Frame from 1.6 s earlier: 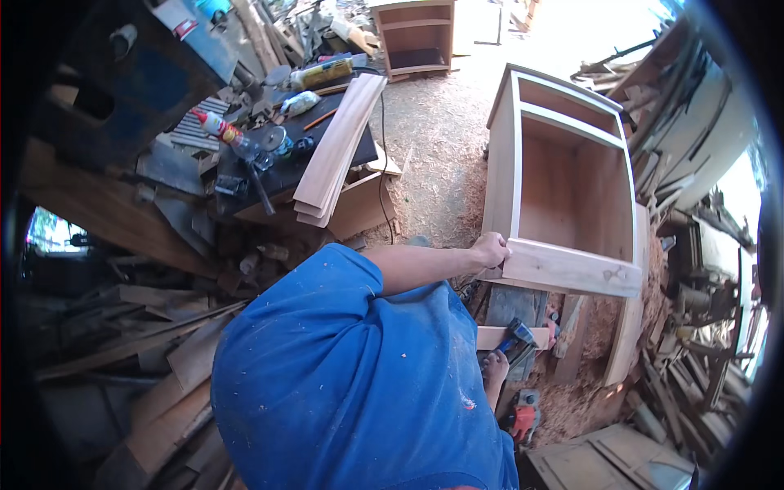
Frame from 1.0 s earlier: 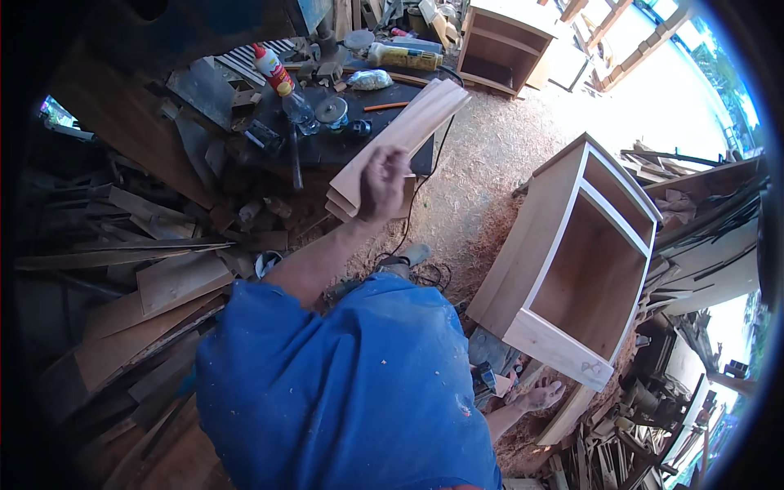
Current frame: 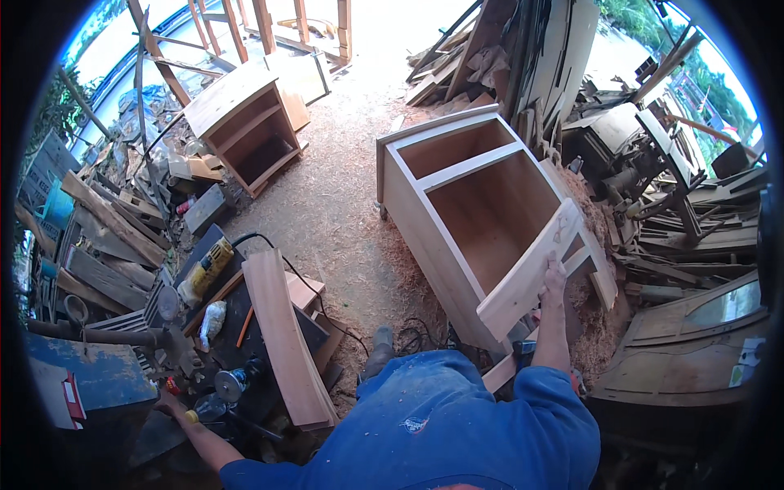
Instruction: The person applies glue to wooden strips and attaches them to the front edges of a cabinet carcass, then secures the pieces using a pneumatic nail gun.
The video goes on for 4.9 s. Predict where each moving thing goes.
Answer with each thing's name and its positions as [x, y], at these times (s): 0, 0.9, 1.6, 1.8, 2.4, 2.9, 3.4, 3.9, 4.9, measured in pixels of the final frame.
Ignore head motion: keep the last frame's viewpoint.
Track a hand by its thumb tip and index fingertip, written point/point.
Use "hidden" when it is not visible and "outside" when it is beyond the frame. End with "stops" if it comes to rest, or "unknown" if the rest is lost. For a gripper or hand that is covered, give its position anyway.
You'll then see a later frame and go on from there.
light wooden plank with a knot: [530, 271] [438, 203] [444, 198] stops
red and white glue bottle: [172, 386] [174, 439] [372, 476] [514, 425] [545, 334] [625, 320] [628, 328] [613, 328] [612, 292]
left hand: [159, 381]/[157, 391] [165, 432]/[162, 439] [298, 369]/[277, 338] [430, 357]/[418, 322] [555, 322]/[561, 312] [578, 321]/[566, 321] [591, 335]/[583, 345] [598, 323]/[592, 318] [537, 304]/[529, 302]
right hand: [555, 251]/[546, 253] [454, 181]/[450, 189] [433, 377]/[429, 421] [462, 391]/[450, 435] [571, 332]/[595, 316] [631, 319]/[629, 310] [644, 332]/[635, 317] [636, 331]/[626, 318] [619, 288]/[624, 285]

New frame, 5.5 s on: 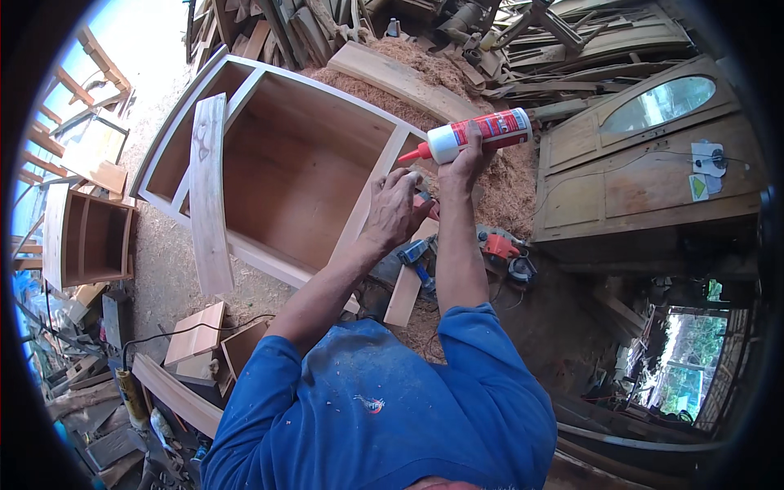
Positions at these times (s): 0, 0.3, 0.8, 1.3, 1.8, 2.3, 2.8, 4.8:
red and white glue bottle: [475, 135] [474, 105] [452, 89] [448, 87] [460, 95] [464, 99] [450, 91] [371, 220]
left hand: [427, 202]/[418, 179] [431, 168]/[415, 149] [431, 165]/[419, 143] [431, 170]/[425, 148] [440, 175]/[440, 158] [435, 173]/[440, 154] [423, 164]/[425, 148] [387, 310]/[383, 295]
right hand: [469, 121]/[480, 122] [460, 95]/[489, 99] [430, 86]/[466, 83] [420, 90]/[457, 80] [433, 98]/[471, 89] [441, 96]/[478, 92] [427, 90]/[466, 85] [347, 236]/[379, 201]

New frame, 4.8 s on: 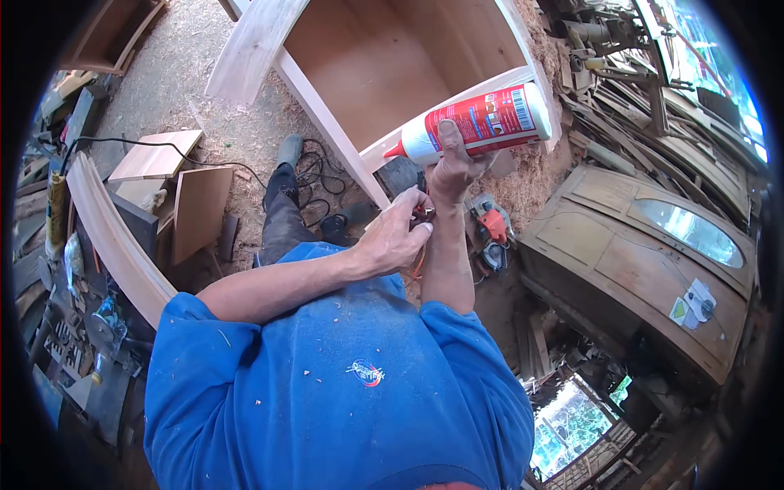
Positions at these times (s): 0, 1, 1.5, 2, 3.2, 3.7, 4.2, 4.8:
red and white glue bottle: [472, 125] [453, 161] [457, 168] [465, 126] [77, 324] [74, 329] [71, 308] [68, 274]
small wooden glue spreader: hidden hidden hidden hidden hidden hidden [36, 262] [79, 128]
left hand: [424, 226]/[423, 207] [412, 256]/[414, 239] [415, 263]/[416, 248] [398, 254]/[396, 225] [94, 304]/[71, 349] [84, 308]/[67, 351] [76, 299]/[61, 333] [63, 263]/[51, 292]
right hand: [439, 123]/[486, 113] [412, 170]/[462, 137] [416, 177]/[464, 145] [500, 111]/[467, 95] [89, 288]/[84, 289] [87, 284]/[85, 278] [48, 264]/[43, 258] [79, 138]/[79, 111]

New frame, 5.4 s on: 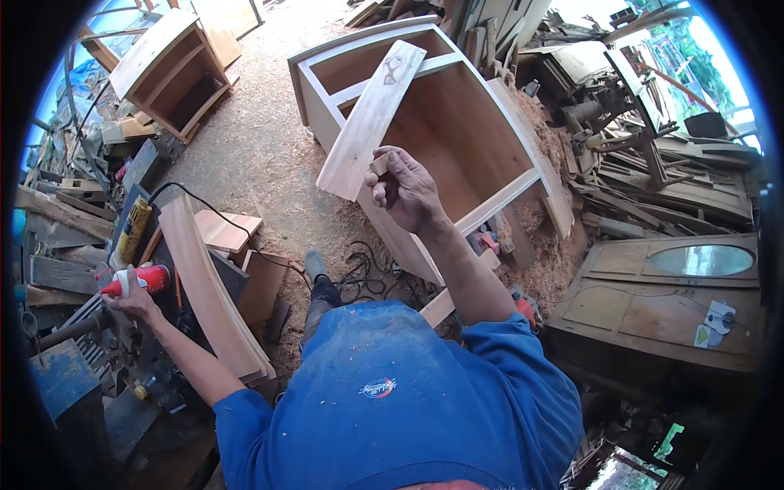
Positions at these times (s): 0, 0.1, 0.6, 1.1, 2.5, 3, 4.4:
small wooden glue spreader: [381, 163] [392, 170] [521, 185] [538, 169] [537, 174] [524, 182] [467, 229]
left hand: [129, 264]/[105, 291] [129, 262]/[106, 291] [122, 269]/[98, 300] [119, 276]/[104, 317] [419, 199]/[423, 173] stops
right hand: [395, 153]/[376, 152] [407, 162]/[393, 162] [518, 189]/[521, 180] [541, 168]/[538, 166] [536, 176]/[537, 172] [524, 185]/[526, 182] [469, 239]/[471, 228]

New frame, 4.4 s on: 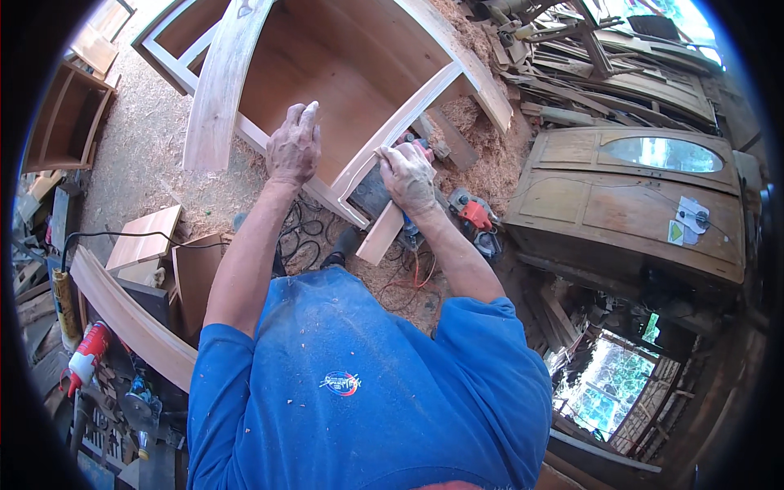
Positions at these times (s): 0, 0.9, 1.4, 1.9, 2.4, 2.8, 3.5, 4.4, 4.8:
light wooden plank with a knot: [224, 71] [224, 71] [224, 71] [224, 71] [224, 71] [235, 30] [235, 139] [272, 123] [260, 134]
small wooden glue spreader: [379, 152] [338, 198] [337, 202] [369, 230] [367, 219] [358, 198] outside outside outside
left hand: [315, 128]/[314, 104] [316, 126]/[315, 105] [316, 125]/[315, 105] [317, 125]/[316, 104] [315, 121]/[313, 97] [248, 86]/[199, 61] [162, 236]/[241, 181] [201, 280]/[275, 210] [202, 280]/[271, 216]
right hand: [384, 163]/[383, 149] [349, 205]/[345, 194] [349, 212]/[340, 200] [385, 233]/[373, 226] [383, 229]/[373, 224] [362, 208]/[358, 193] [374, 5]/outside outside outside

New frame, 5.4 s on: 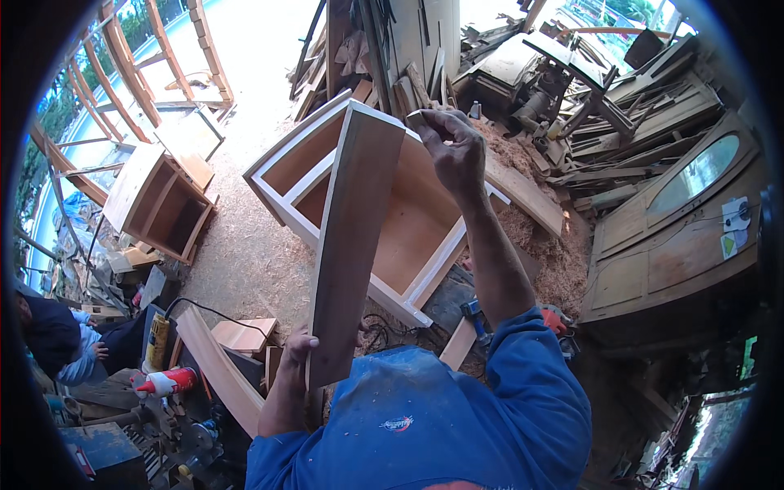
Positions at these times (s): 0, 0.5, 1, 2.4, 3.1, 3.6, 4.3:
light wooden plank with a knot: [352, 241] [360, 246] [363, 245] [372, 246] [363, 248] [356, 240] [362, 242]
small wooden glue spreader: [415, 119] [437, 132] [429, 140] [443, 151] [442, 155] [442, 141] [424, 151]
left hand: [313, 342]/[350, 314] [340, 352]/[354, 318] [342, 354]/[355, 319] [345, 356]/[357, 320] [324, 354]/[346, 325] [310, 340]/[350, 315] [311, 336]/[357, 315]
right hand: [420, 124]/[420, 115] [443, 141]/[444, 124] [434, 145]/[434, 133] [443, 158]/[450, 146] [450, 156]/[450, 144] [451, 150]/[453, 134] [435, 167]/[437, 150]

